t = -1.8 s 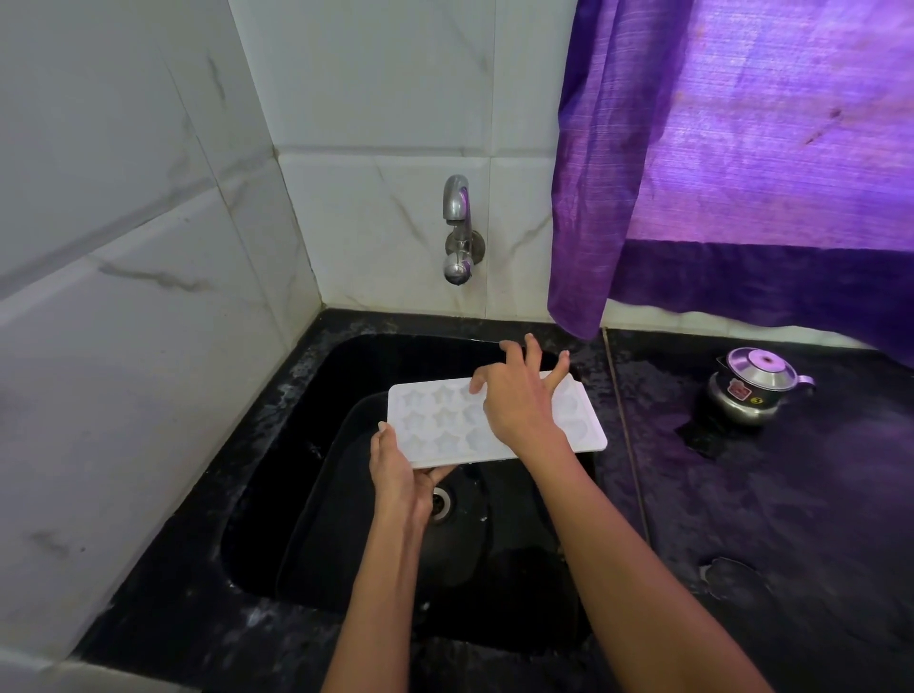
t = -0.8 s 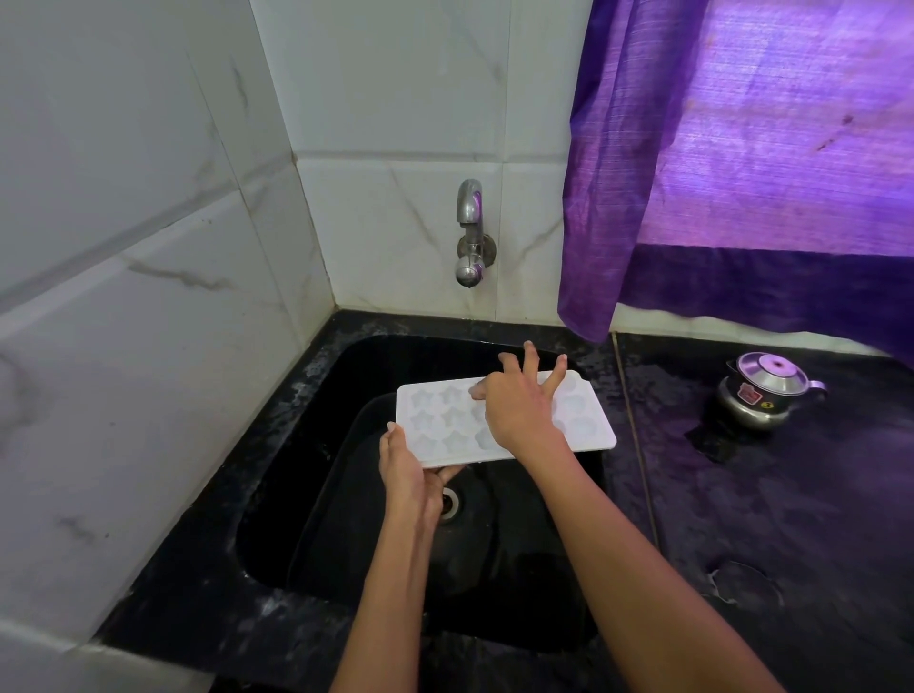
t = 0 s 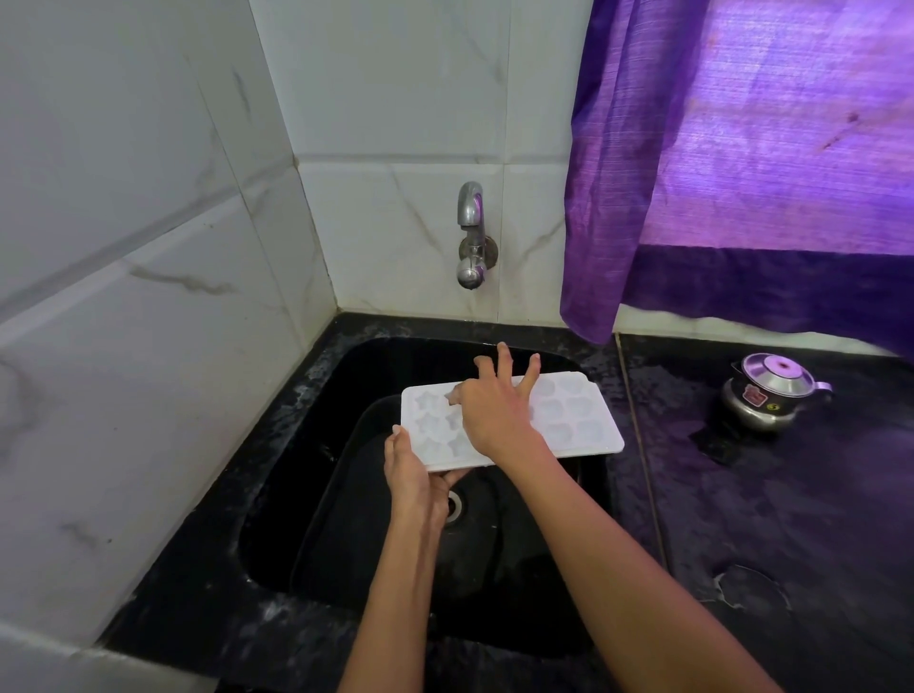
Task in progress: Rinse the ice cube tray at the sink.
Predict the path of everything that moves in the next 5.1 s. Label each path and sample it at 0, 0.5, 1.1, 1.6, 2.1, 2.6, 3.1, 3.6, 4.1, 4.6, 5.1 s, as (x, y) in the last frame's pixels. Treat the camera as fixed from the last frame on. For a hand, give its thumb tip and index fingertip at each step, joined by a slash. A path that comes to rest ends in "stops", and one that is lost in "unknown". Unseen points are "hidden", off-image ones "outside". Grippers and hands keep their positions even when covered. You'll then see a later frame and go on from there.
white ice cube tray: (508, 420) (510, 421) (505, 418) (499, 417) (470, 411) (464, 405) (466, 406) (466, 405) (471, 402) stops
left hand: (406, 423)/(422, 418) (406, 425)/(423, 419) (401, 425)/(418, 419) (395, 425)/(411, 419) (368, 425)/(384, 417) (363, 417)/(377, 411) (365, 414)/(381, 409) (367, 414)/(383, 407) (372, 411)/(388, 406) stops
right hand: (464, 403)/(458, 396) (467, 406)/(459, 395) (446, 406)/(427, 396) (433, 410)/(419, 396) (548, 383)/(522, 366) (545, 392)/(536, 385) (543, 389)/(545, 390) (540, 386)/(553, 389) (531, 393)/(523, 388) (526, 400)/(522, 401) (526, 398)/(523, 398)

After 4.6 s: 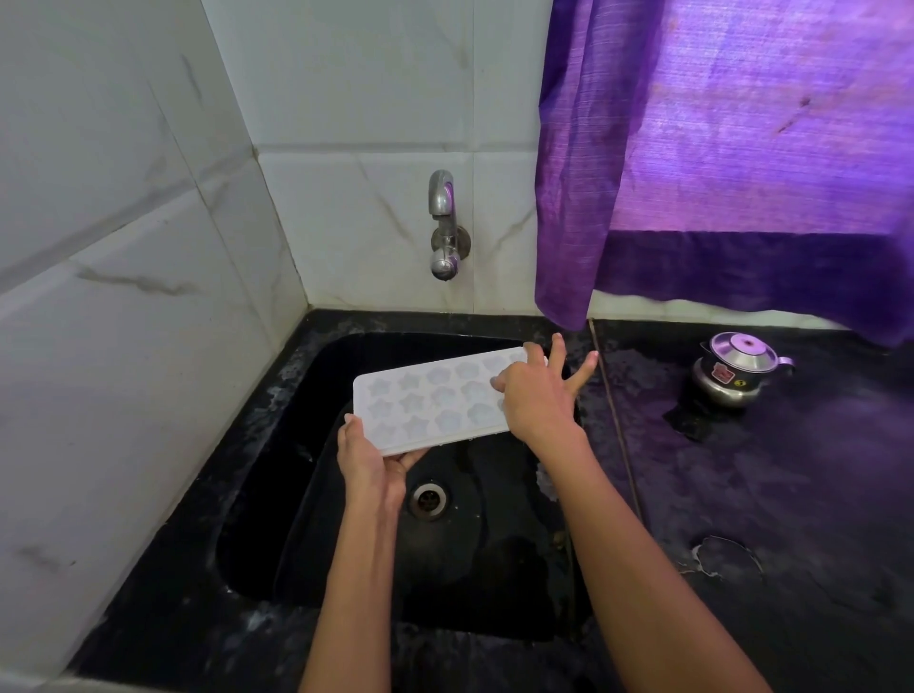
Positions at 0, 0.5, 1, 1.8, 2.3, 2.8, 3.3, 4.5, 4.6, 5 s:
white ice cube tray: (456, 399) (456, 400) (460, 398) (465, 398) (470, 394) (472, 398) (472, 396) (480, 396) stops
left hand: (355, 413)/(373, 406) (356, 413)/(371, 407) (358, 410)/(373, 403) (362, 410)/(378, 404) (363, 408)/(384, 400) (368, 407)/(388, 403) (368, 407)/(386, 401) (376, 401)/(396, 396) stops
right hand: (506, 390)/(502, 391) (506, 388)/(503, 388) (487, 389)/(473, 382) (481, 391)/(478, 386) (470, 403)/(445, 384) (469, 393)/(457, 390) (465, 389)/(441, 377) (437, 395)/(431, 393) (443, 394)/(431, 382) (413, 404)/(396, 397)

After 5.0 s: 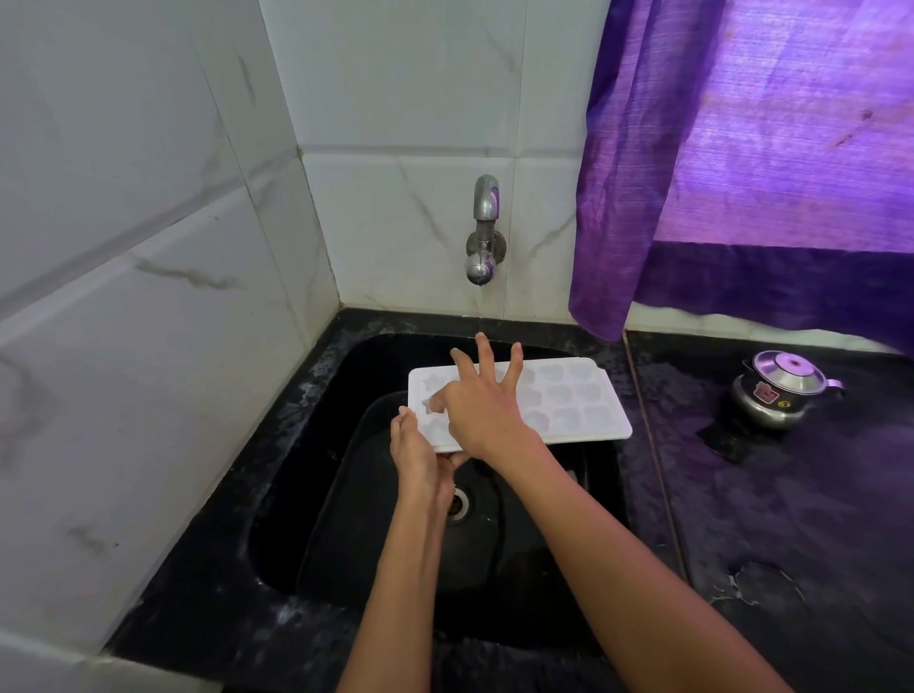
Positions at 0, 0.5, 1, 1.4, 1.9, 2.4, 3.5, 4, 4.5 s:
white ice cube tray: (517, 404) (513, 405) (509, 407) (481, 396) (460, 380) (460, 382) (468, 381) stops
left hand: (409, 407)/(427, 399) (405, 410)/(422, 402) (403, 413)/(421, 406) (378, 401)/(394, 396) (358, 391)/(376, 385) (358, 391)/(379, 385) (368, 389)/(387, 386) stops
right hand: (448, 408)/(430, 400) (435, 410)/(427, 403) (438, 416)/(423, 404) (519, 380)/(495, 367) (546, 384)/(542, 387) (538, 384)/(544, 392) (517, 388)/(522, 396) stops

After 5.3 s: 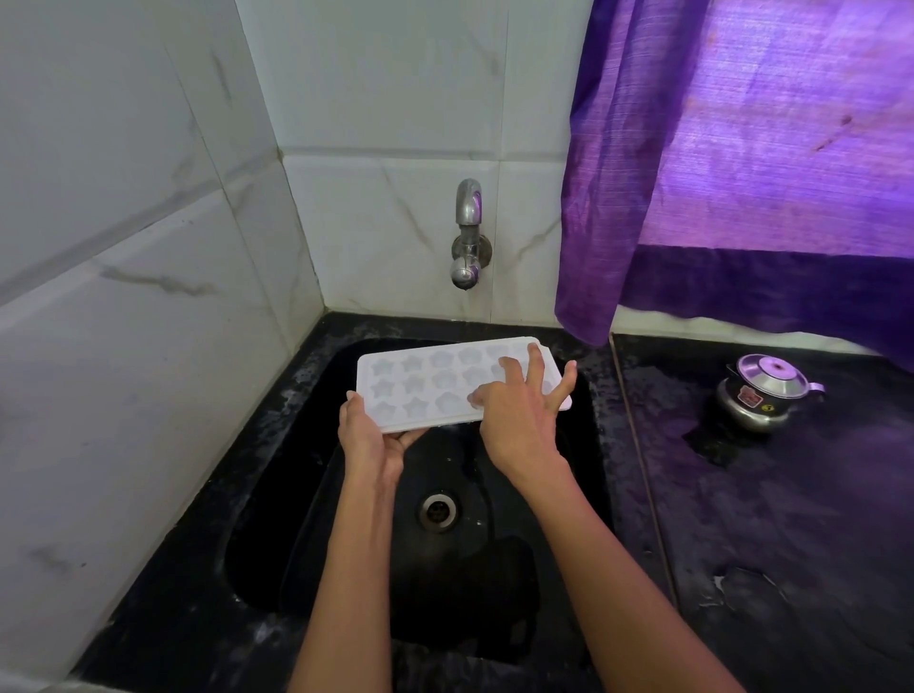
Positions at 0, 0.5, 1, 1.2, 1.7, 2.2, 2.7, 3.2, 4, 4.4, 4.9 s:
white ice cube tray: (460, 383) (462, 380) (468, 378) (468, 380) (473, 377) (474, 379) stops
left hand: (358, 390)/(378, 387) (362, 386)/(380, 383) (366, 384)/(385, 381) (364, 385)/(384, 383) (369, 383)/(388, 381) (371, 383)/(393, 381) (376, 386)/(400, 384) (373, 387)/(398, 383) stops
right hand: (491, 406)/(474, 398) (498, 407)/(473, 392) (482, 407)/(447, 385) (476, 412)/(445, 393) (473, 411)/(453, 397) (475, 404)/(449, 382) (442, 417)/(425, 405) (436, 411)/(429, 405) (401, 413)/(390, 406) (401, 417)/(393, 402) (512, 357)/(524, 325)

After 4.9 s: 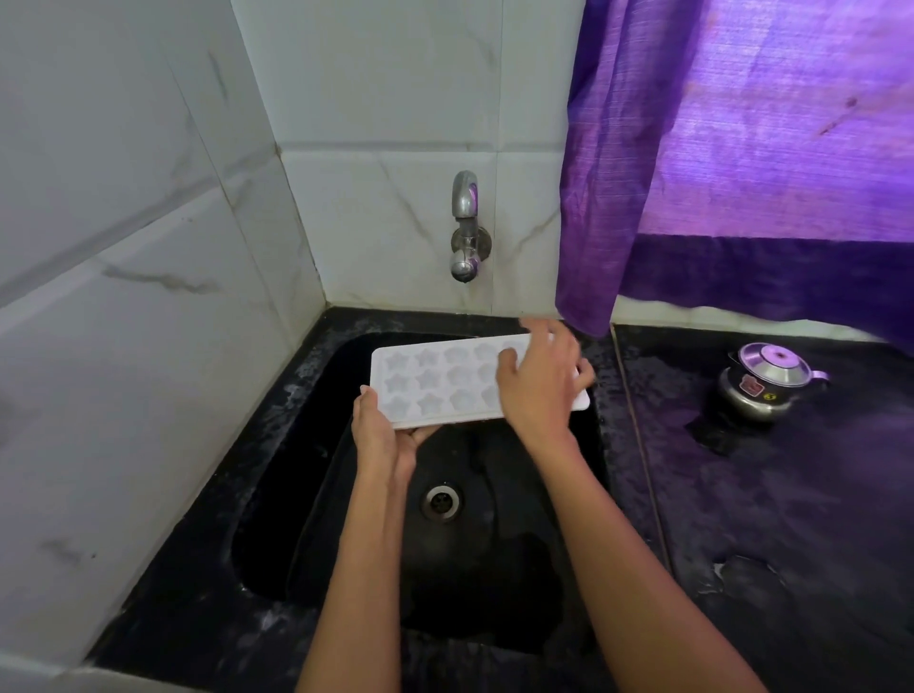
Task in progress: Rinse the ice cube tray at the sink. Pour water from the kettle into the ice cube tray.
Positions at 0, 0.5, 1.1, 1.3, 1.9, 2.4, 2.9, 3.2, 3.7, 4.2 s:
white ice cube tray: (476, 379) (504, 418) (543, 450) (549, 460) (527, 472) (524, 428) (500, 511) (506, 531) (615, 496) (788, 504)
left hand: (370, 385)/(395, 381) (397, 426)/(421, 422) (440, 493)/(441, 500) (457, 497)/(458, 506) (491, 502)/(495, 501) (469, 495)/(471, 501) (453, 530)/(470, 540) (450, 534)/(468, 543) (486, 495)/(510, 526) (683, 499)/(657, 490)
right hand: (511, 350)/(524, 318) (571, 399)/(573, 415) (605, 409)/(601, 422) (590, 413)/(589, 410) (542, 460)/(538, 412) (545, 444)/(547, 381) (525, 518)/(529, 458) (529, 535)/(534, 477) (676, 478)/(673, 445) (913, 501)/(894, 506)

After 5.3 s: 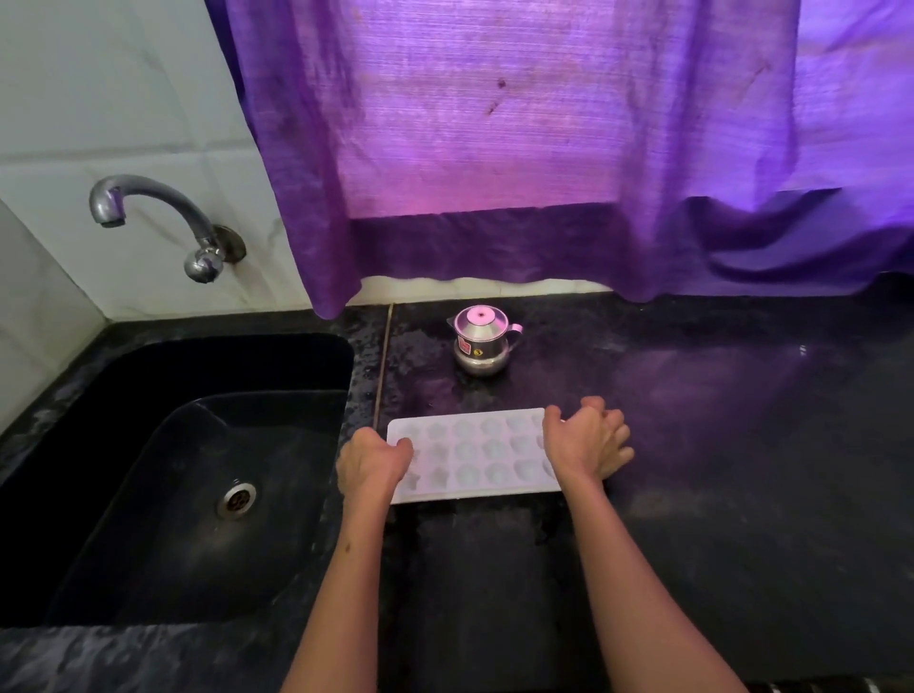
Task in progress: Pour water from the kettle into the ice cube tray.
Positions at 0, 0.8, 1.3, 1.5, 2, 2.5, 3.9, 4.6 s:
small steel kettle with lid: (483, 340) (481, 335) (501, 319) (537, 338) (616, 406) (610, 414) (600, 398) (583, 403)
left hand: (402, 439)/(384, 452) (464, 342)/(459, 329) (476, 343)/(472, 304) (514, 379)/(502, 329) (612, 467)/(587, 419) (612, 471)/(588, 428) (603, 452)/(574, 409) (587, 461)/(563, 417)
right hand: (560, 406)/(590, 404) (503, 318)/(506, 342) (525, 291)/(525, 324) (564, 310)/(564, 343) (647, 375)/(651, 417) (637, 378)/(643, 410) (627, 365)/(634, 402) (604, 363)/(612, 386)

